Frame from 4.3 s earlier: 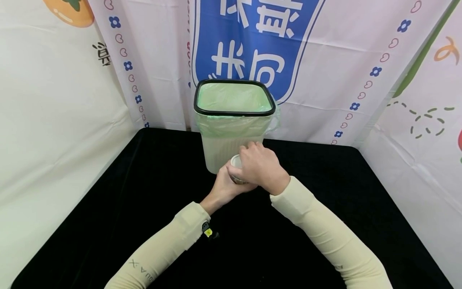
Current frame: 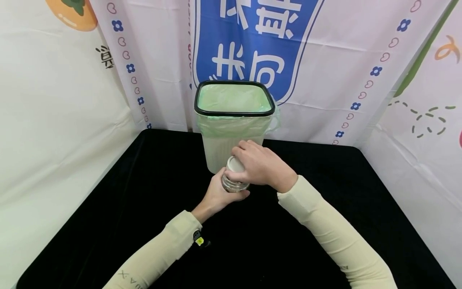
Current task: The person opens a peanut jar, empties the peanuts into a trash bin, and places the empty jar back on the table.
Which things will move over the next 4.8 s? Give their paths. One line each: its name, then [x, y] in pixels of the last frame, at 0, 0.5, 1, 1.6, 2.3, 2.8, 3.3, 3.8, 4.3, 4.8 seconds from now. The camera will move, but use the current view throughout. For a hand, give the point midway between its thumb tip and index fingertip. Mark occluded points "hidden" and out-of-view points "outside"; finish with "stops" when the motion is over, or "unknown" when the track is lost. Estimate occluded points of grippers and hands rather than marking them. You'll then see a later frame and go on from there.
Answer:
clear plastic jar: [234, 183] [229, 180] [223, 180] [219, 178] [210, 178] [197, 176] [190, 175] [183, 171] [178, 166] [175, 159]
white round jar lid: [239, 165] [246, 164] [254, 165] [262, 171] [268, 179] [271, 181] [273, 185] [273, 188] stops
left hand: [237, 177] [231, 178] [225, 179] [221, 177] [212, 177] [199, 174] [191, 173] [185, 169] [180, 163] [178, 157]
right hand: [224, 166] [233, 165] [243, 166] [251, 173] [256, 179] [259, 181] [260, 185] stops

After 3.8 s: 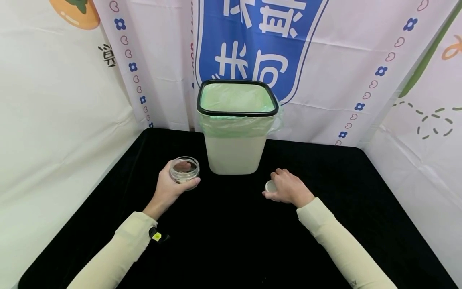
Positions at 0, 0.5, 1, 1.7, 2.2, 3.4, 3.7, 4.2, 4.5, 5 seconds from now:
clear plastic jar: [185, 171] [180, 166] [178, 159] [173, 150] [169, 139] [168, 111] [170, 103] [177, 89] [179, 82] [185, 75]
left hand: [187, 169] [182, 163] [180, 157] [176, 147] [172, 139] [172, 113] [174, 105] [182, 92] [183, 84] [187, 75]
right hand: [262, 187] [261, 187] [261, 186] [264, 171] [269, 156] [277, 118] [275, 110] [276, 105] [273, 104] [271, 102]

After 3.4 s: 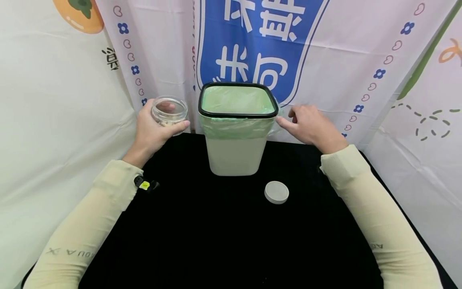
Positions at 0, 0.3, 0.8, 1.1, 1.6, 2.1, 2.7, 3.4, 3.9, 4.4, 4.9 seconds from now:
clear plastic jar: [170, 113] [173, 105] [179, 91] [181, 85] [187, 77] [194, 76] [199, 77] [204, 79] [207, 78] stops
left hand: [174, 114] [176, 106] [183, 94] [185, 87] [189, 78] [195, 78] [199, 79] [203, 81] [205, 80] stops
right hand: [277, 119] [275, 111] [276, 107] [273, 106] [271, 104] [268, 107] [270, 113] stops

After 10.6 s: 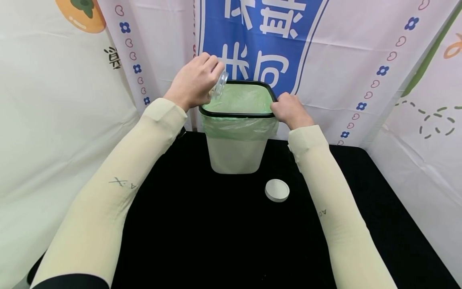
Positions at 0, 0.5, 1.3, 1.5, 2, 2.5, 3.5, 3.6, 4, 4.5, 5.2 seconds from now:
clear plastic jar: [217, 83] [219, 84] [220, 86] [220, 86] [220, 86] [221, 87] [224, 86] [224, 86] [225, 87] [226, 87] [222, 88]
left hand: [208, 79] [209, 79] [209, 78] [209, 78] [211, 75] [214, 76] [218, 76] [219, 76] [222, 77] [223, 77] [216, 74]

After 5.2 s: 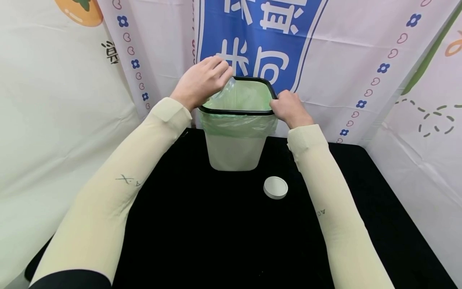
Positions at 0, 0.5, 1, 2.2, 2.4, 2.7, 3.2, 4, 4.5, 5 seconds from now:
clear plastic jar: [222, 84] [218, 84] [217, 82] [212, 81] [211, 80] [209, 79] [203, 76] [193, 74] stops
left hand: [215, 70] [208, 74] [206, 75] [202, 81] [202, 81] [201, 81] [196, 79] [190, 75] stops

